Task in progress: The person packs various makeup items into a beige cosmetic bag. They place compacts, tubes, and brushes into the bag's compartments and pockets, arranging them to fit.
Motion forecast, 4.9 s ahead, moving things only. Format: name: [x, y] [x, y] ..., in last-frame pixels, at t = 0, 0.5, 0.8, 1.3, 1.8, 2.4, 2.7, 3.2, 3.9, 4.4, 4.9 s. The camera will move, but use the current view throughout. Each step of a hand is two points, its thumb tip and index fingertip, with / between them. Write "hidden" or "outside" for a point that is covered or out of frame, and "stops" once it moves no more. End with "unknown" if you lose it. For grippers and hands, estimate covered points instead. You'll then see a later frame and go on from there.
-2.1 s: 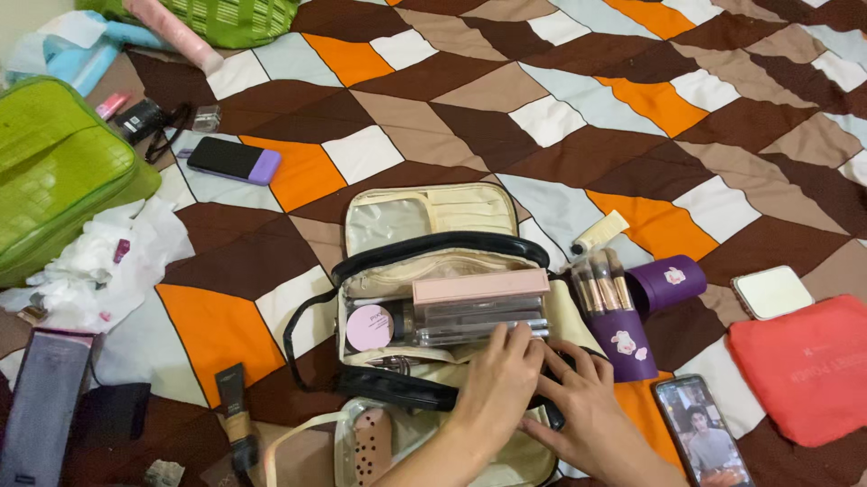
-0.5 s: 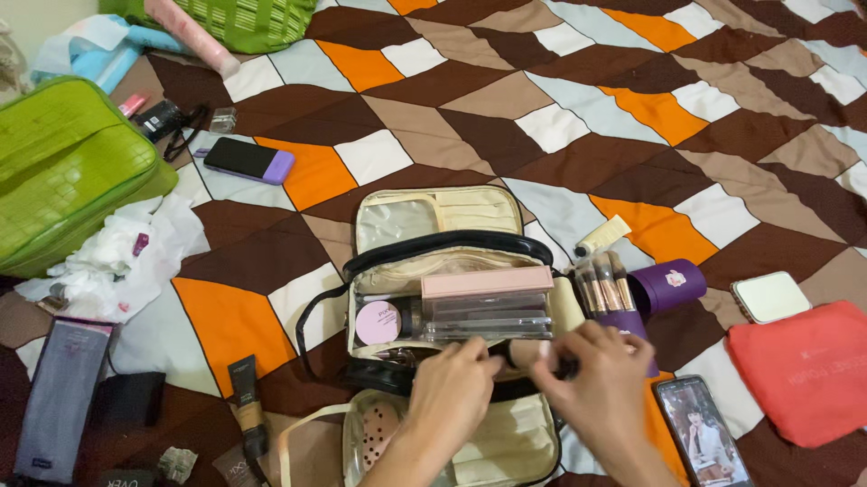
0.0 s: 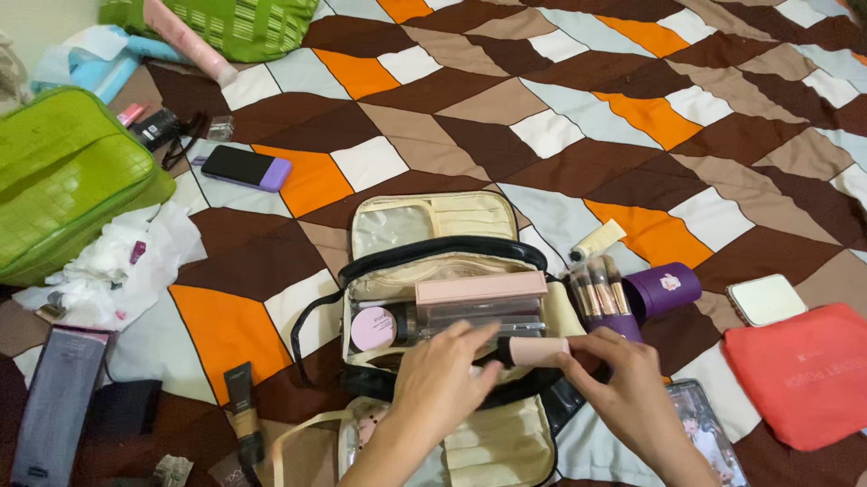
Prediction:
beige bottle with black cap: [531, 350] [505, 351] [523, 360] [514, 367] [514, 367] [514, 367] [514, 367] hidden hidden hidden hidden
small pink bottle: hidden hidden hidden hidden [494, 352] [496, 355] [509, 352] [519, 351] [505, 352] stops
left hand: [492, 373]/[493, 342] [479, 367]/[493, 343] [503, 376]/[511, 362] [502, 373]/[506, 367] [500, 348]/[495, 328] [475, 376]/[485, 356] [497, 368]/[509, 355] [501, 381]/[504, 366] [460, 367]/[474, 353] [465, 377]/[476, 354] [491, 379]/[491, 353]
right hand: [559, 359]/[564, 348] [541, 393]/[528, 366] [551, 393]/[530, 371] [550, 394]/[527, 379] [536, 402]/[528, 347] [532, 405]/[533, 343] [536, 406]/[533, 343] [535, 411]/[531, 365] [541, 396]/[540, 355] [535, 394]/[524, 347] [538, 385]/[527, 355]

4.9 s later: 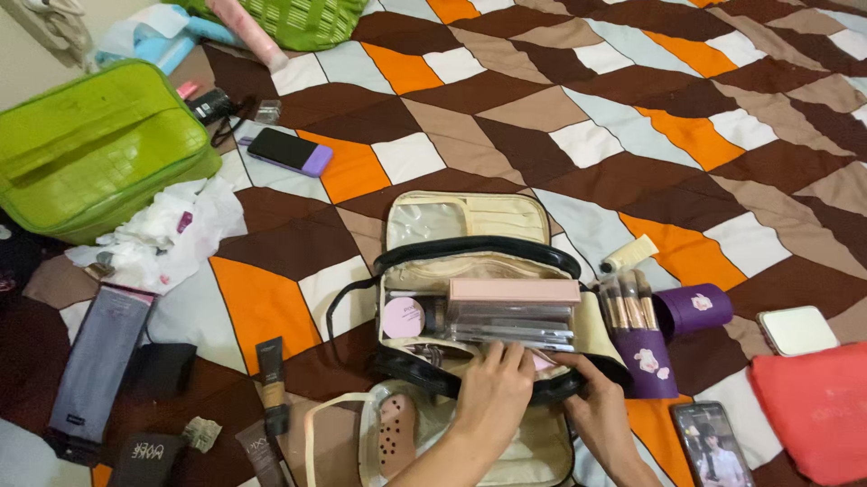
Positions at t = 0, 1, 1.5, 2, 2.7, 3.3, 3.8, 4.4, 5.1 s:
black Make Over compact: [146, 459] [146, 459] [146, 459] [146, 459] [177, 439] [446, 313] [430, 315] [424, 321] [521, 294]
plain black square compact: [161, 369] [161, 369] [161, 369] [161, 369] [161, 369] [161, 369] [161, 369] [161, 369] [192, 335]
left hand: [522, 381]/[523, 356] [493, 400]/[503, 357] [419, 385]/[431, 356] [419, 400]/[427, 361] [199, 452]/[149, 407] [426, 330]/[439, 294] [415, 328]/[430, 314] [418, 350]/[420, 306] [218, 355]/[176, 311]
right hand: [566, 393]/[557, 362] [557, 401]/[552, 359] [548, 374]/[548, 352] [562, 364]/[542, 342] [426, 395]/[408, 364] [447, 406]/[418, 365] [436, 411]/[410, 365] [445, 351]/[448, 325] [556, 289]/[537, 290]

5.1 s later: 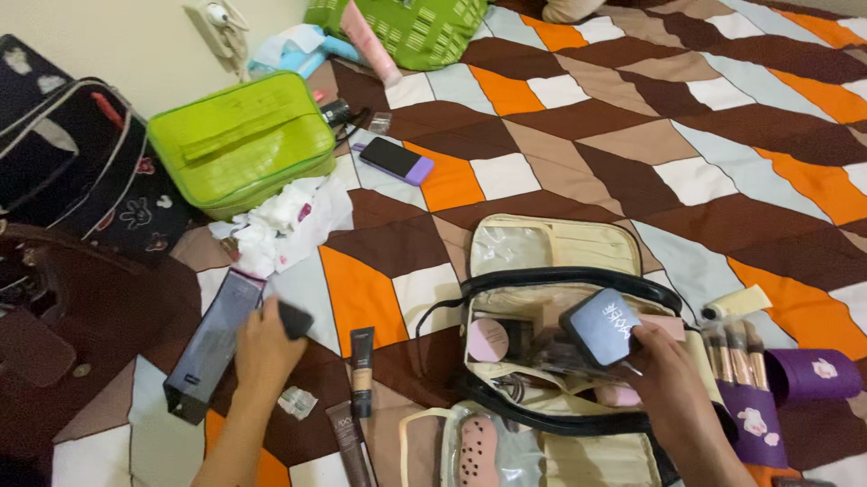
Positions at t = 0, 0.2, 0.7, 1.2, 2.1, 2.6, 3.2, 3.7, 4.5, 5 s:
black Make Over compact: [604, 329] [604, 351] [542, 453] [550, 442] [491, 337] [491, 323] stops
plain black square compact: [291, 319] [445, 309] [498, 337] [506, 344] hidden hidden hidden hidden hidden hidden
black and tan foundation tube: [362, 371] [362, 371] [362, 371] [362, 371] [362, 371] [362, 371] [362, 371] [362, 371] [362, 371] [389, 321]
long brown tube: [349, 444] [349, 444] [349, 444] [349, 444] [349, 444] [349, 444] [338, 444] [407, 339] [543, 356] [553, 360]
round black compact: hidden hidden hidden hidden hidden hidden outside [245, 478] stops
left hand: [309, 342]/[281, 297] [439, 348]/[433, 282] [472, 356]/[503, 324] [509, 362]/[508, 346] [482, 364]/[489, 315] [353, 341]/[357, 327] outside/[244, 460] [393, 319]/[391, 315] [514, 363]/[522, 341] [399, 311]/[386, 294]
right hand: [646, 329]/[623, 327] [636, 332]/[611, 331] [517, 406]/[522, 413] [549, 386]/[538, 390] [524, 405]/[516, 367] [492, 411]/[486, 390] [334, 454]/[364, 439] [446, 389]/[462, 340] [536, 430]/[548, 393] [555, 386]/[555, 360]

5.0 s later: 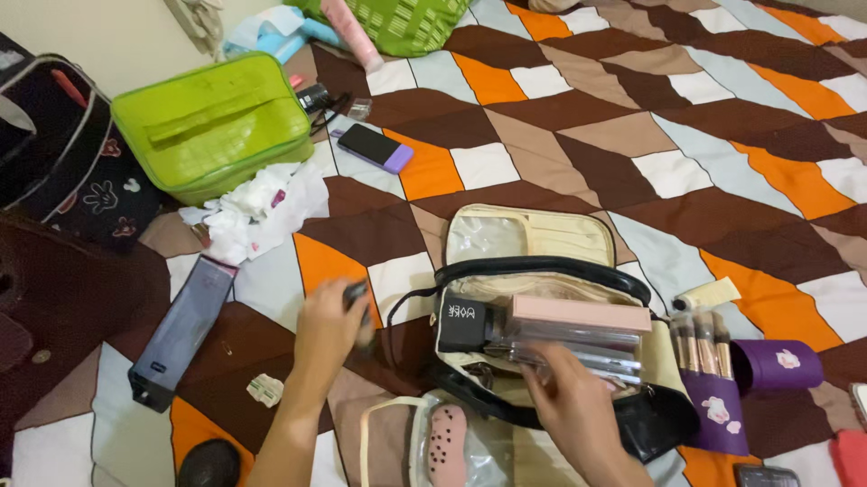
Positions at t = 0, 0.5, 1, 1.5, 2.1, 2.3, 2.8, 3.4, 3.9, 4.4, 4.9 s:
black and tan foundation tube: [359, 311] [500, 309] [481, 280] [464, 254] [503, 323] [507, 322] [519, 320] [518, 294] hidden hidden hidden
long brown tube: [522, 352] hidden hidden hidden hidden hidden hidden hidden hidden hidden [511, 332]
left hand: [370, 302]/[357, 284] [503, 308]/[507, 294] [510, 323]/[516, 317] [451, 237]/[453, 240] [494, 338]/[491, 334] [503, 345]/[498, 340] [527, 338]/[523, 327] [527, 308]/[518, 289] [509, 324]/[508, 316] [512, 335]/[511, 332] [499, 335]/[512, 321]
right hand: [524, 378]/[526, 351] [509, 376]/[504, 359] [521, 372]/[513, 354] [519, 384]/[513, 365] [518, 382]/[512, 368] [520, 382]/[514, 368] [519, 383]/[517, 369] [520, 376]/[517, 360] [526, 372]/[519, 355] stops

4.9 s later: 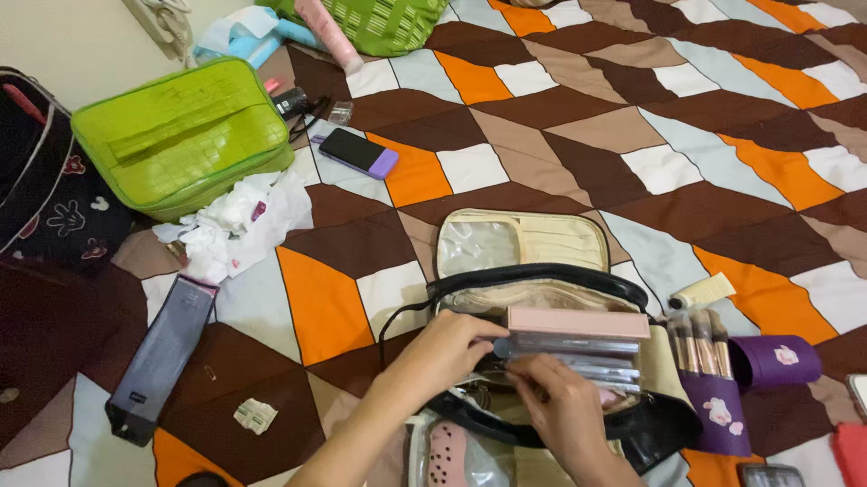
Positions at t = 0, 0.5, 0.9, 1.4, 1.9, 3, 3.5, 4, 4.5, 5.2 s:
long brown tube: [504, 348] [508, 345] [512, 355] [425, 322] hidden hidden [506, 371] stops
left hand: [492, 351]/[505, 337] [476, 357]/[485, 340] [487, 375]/[489, 347] [385, 351]/[391, 323] [455, 379]/[462, 359] [509, 374]/[493, 369] [489, 383]/[482, 341] [477, 384]/[489, 333] [426, 330]/[439, 315] [522, 373]/[529, 324]
right hand: [515, 378]/[515, 370] [517, 375]/[517, 366] [574, 347]/[568, 331] [497, 364]/[504, 335] [504, 364]/[509, 342] [508, 362]/[503, 337] [643, 400]/[653, 403] [754, 367]/[714, 348] [474, 390]/[462, 344] [859, 336]/outside

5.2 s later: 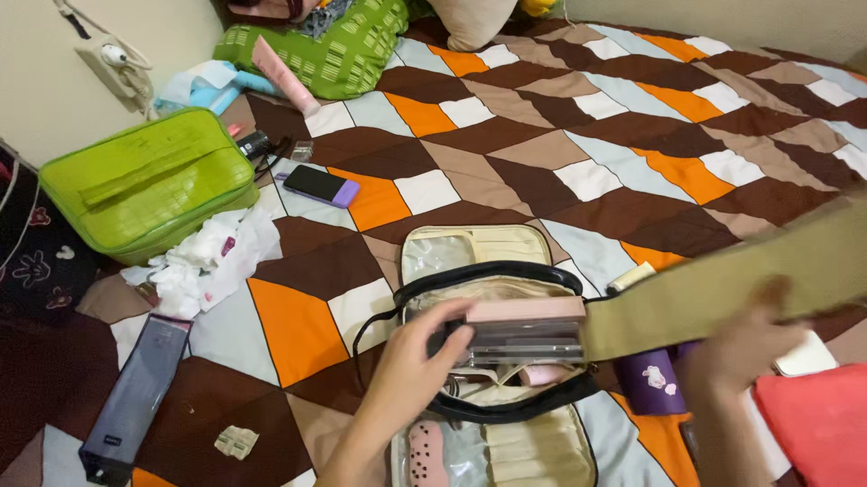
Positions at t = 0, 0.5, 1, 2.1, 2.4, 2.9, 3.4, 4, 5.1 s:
beige cosmetic bag with black trim: [499, 341] [503, 341] [453, 319] [445, 328] [451, 329] [441, 336] [446, 328] [441, 333] [451, 325]
left hand: [477, 345]/[480, 307] [474, 290]/[472, 264] [420, 321]/[409, 313] [424, 317]/[413, 324] [429, 340]/[414, 322] [463, 352]/[466, 331] [443, 343]/[445, 305] [443, 309]/[413, 267] outside/[213, 449]
right hand: [741, 291]/[770, 295] [544, 401]/[554, 405] [505, 272]/[506, 278] [481, 318]/[493, 330] [496, 337]/[515, 345] [487, 359]/[494, 359] [489, 361]/[494, 356] [478, 366]/[489, 361] outside

